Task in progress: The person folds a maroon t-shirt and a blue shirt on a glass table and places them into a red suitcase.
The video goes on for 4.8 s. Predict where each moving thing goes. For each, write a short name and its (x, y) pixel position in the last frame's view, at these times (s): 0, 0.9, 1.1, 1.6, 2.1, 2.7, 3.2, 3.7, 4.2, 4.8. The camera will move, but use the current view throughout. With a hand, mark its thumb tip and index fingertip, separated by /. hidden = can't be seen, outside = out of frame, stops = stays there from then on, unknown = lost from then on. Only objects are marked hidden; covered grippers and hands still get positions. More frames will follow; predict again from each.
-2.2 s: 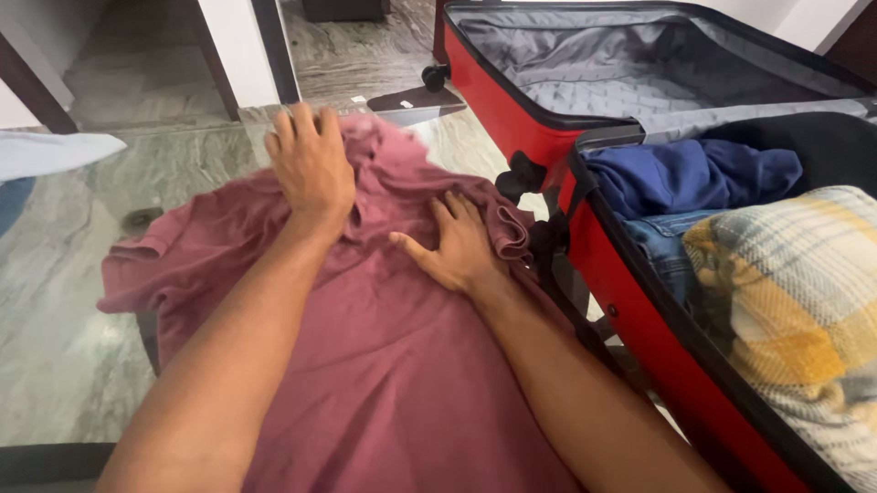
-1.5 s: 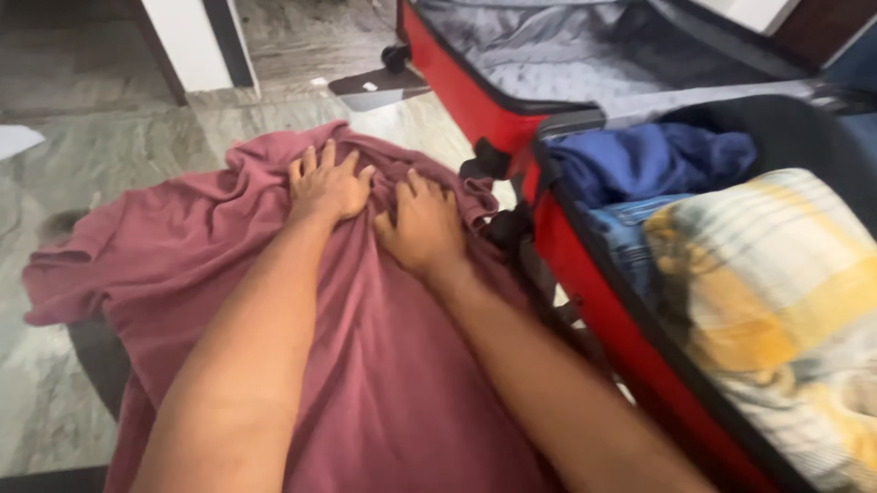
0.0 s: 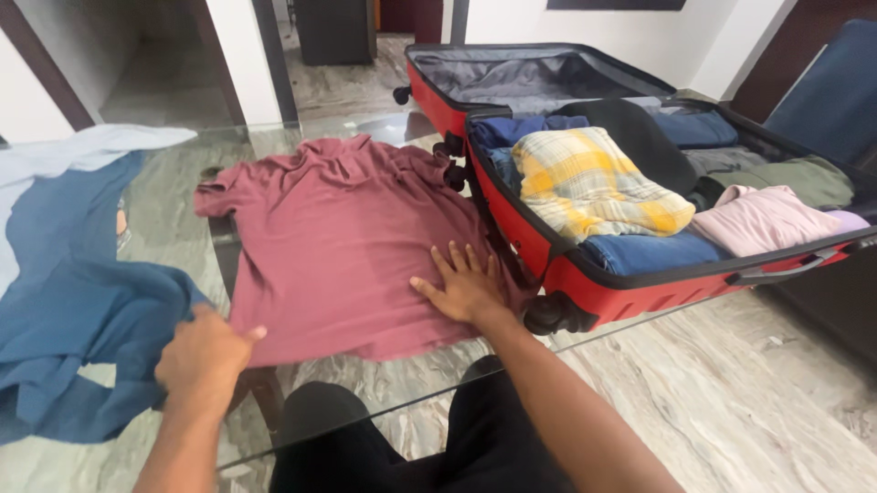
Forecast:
maroon t-shirt: (349, 253) (351, 263) (348, 258) (353, 258) (347, 245) (366, 239) (351, 243) (332, 255) (323, 246) (326, 242)
left hand: (263, 326)/(203, 319) (259, 367)/(191, 362) (284, 317)/(221, 307) (415, 238)/(397, 212) (422, 220)/(399, 196) (389, 150)/(389, 174) (308, 129)/(308, 141) (222, 148)/(217, 159) (201, 159)/(185, 157) (249, 166)/(207, 160)
right hand: (413, 284)/(437, 246) (431, 271)/(453, 254) (429, 264)/(458, 253) (418, 240)/(447, 216) (435, 173)/(457, 164) (388, 175)/(390, 163) (389, 195)/(405, 164) (401, 233)/(399, 225) (379, 257)/(391, 229) (364, 319)/(356, 298)

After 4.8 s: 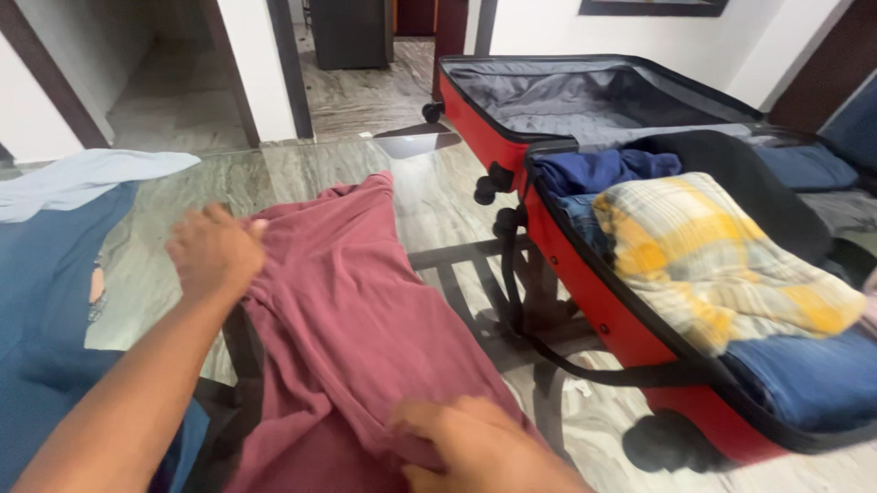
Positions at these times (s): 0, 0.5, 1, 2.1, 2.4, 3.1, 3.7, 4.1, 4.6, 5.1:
maroon t-shirt: (356, 336) (331, 380) (315, 383) (363, 362) (378, 352) (394, 337) (395, 308) (405, 309) (390, 337) (389, 297)
left hand: (261, 224)/(210, 216) (291, 316)/(265, 340) (222, 279)/(193, 298) (352, 252)/(318, 228) (408, 293)/(363, 257) (390, 226)/(376, 211) (362, 170)/(358, 177) (401, 261)/(365, 232) (319, 264)/(286, 246) (330, 219)/(298, 203)
right hand: (417, 481)/(404, 441) outside outside (386, 327)/(399, 313) (394, 259)/(399, 256) (410, 214)/(426, 197) (415, 193)/(402, 165) (433, 179)/(424, 166) (361, 298)/(390, 258) (367, 246)/(387, 209)

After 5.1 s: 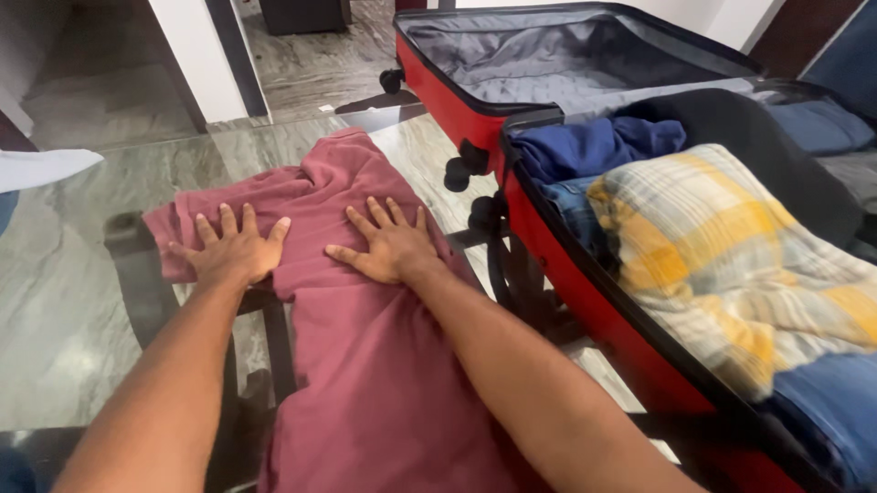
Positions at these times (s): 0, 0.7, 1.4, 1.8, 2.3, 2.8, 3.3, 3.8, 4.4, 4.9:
maroon t-shirt: (363, 308) (375, 314) (388, 335) (373, 343) (371, 348) (367, 365) (379, 368) (376, 394) (392, 371) (394, 372)
left hand: (284, 221)/(246, 204) (207, 220)/(138, 222) (402, 206)/(391, 168) (346, 245)/(347, 221) (364, 346)/(289, 329) (282, 364)/(241, 376) (309, 449)/(305, 449) (400, 430)/(357, 364) (409, 427)/(361, 362) (412, 429)/(361, 362)
right hand: (329, 256)/(352, 206) (326, 277)/(363, 244) (316, 317)/(345, 268) (339, 287)/(362, 225) (389, 309)/(408, 277) (476, 419)/(496, 373) (506, 431)/(508, 386) (411, 451)/(435, 368) (424, 439)/(447, 362) (425, 436)/(448, 362)

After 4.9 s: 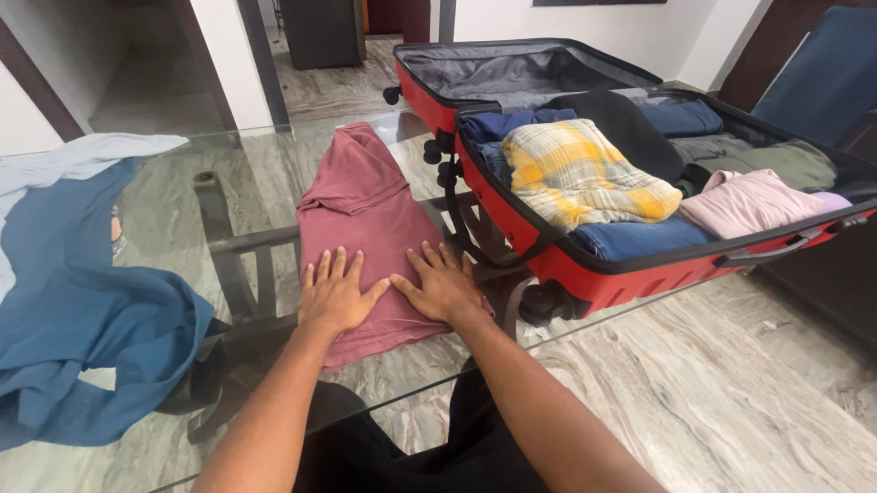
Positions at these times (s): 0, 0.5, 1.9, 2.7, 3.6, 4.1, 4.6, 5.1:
maroon t-shirt: (377, 249) (374, 249) (375, 266) (382, 247) (383, 261) (385, 270) (382, 267) (376, 273)
left hand: (387, 282)/(357, 249) (387, 282)/(358, 250) (377, 222)/(350, 191) (398, 184)/(374, 163) (383, 193)/(373, 193) (340, 150)/(343, 154) (339, 152)/(317, 129) (359, 183)/(340, 159)
right hand: (394, 279)/(412, 250) (393, 279)/(412, 250) (399, 235)/(427, 207) (354, 132)/(378, 142) (379, 165)/(368, 146) (384, 173)/(372, 158) (392, 160)/(384, 151) (365, 178)/(378, 162)

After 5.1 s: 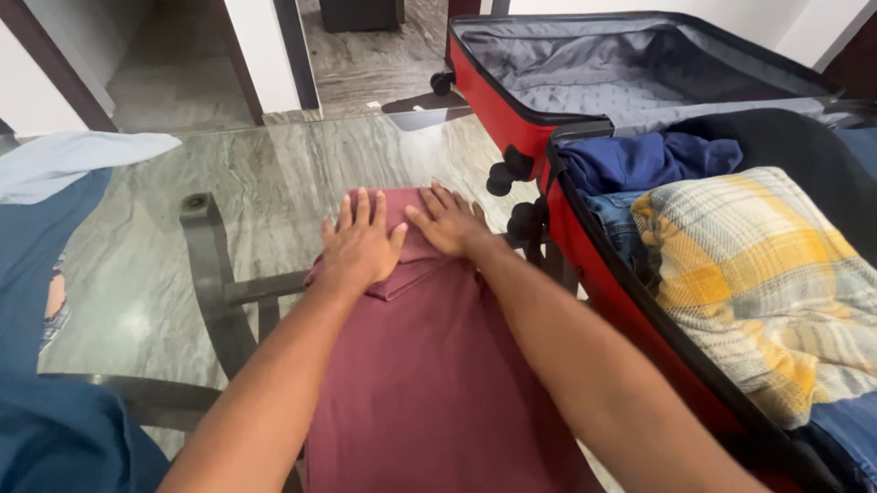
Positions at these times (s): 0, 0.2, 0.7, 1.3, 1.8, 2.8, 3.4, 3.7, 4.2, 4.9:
left hand: (402, 229)/(378, 191) (423, 259)/(415, 241) (435, 256)/(420, 229) (379, 237)/(394, 195) (412, 204)/(400, 194) (401, 272)/(394, 221) (374, 257)/(399, 221) (386, 324)/(403, 268) (382, 316)/(390, 230) (379, 312)/(392, 274)
right hand: (410, 214)/(426, 188) (416, 200)/(415, 165) (417, 190)/(410, 174) (442, 245)/(426, 219) (434, 210)/(428, 204) (423, 272)/(446, 227) (447, 254)/(439, 227) (456, 318)/(439, 270) (441, 306)/(427, 235) (440, 306)/(432, 282)

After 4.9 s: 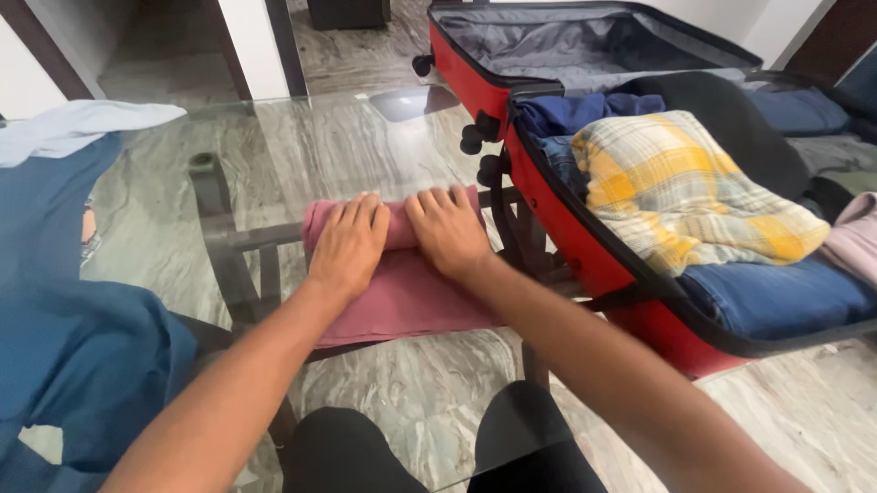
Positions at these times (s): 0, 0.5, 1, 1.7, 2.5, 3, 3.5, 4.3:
maroon t-shirt: (397, 260) (405, 273) (406, 274) (417, 299) (394, 334) (390, 328) (721, 178) outside
left hand: (371, 233)/(382, 198) (371, 270)/(382, 226) (393, 271)/(380, 216) (395, 310)/(405, 273) (414, 344)/(390, 281) (369, 365)/(353, 301) (691, 213)/(663, 150) outside
right hand: (422, 226)/(415, 204) (462, 288)/(425, 231) (430, 254)/(417, 203) (450, 311)/(439, 273) (454, 362)/(426, 293) (470, 330)/(446, 287) (810, 185)/(845, 106) outside

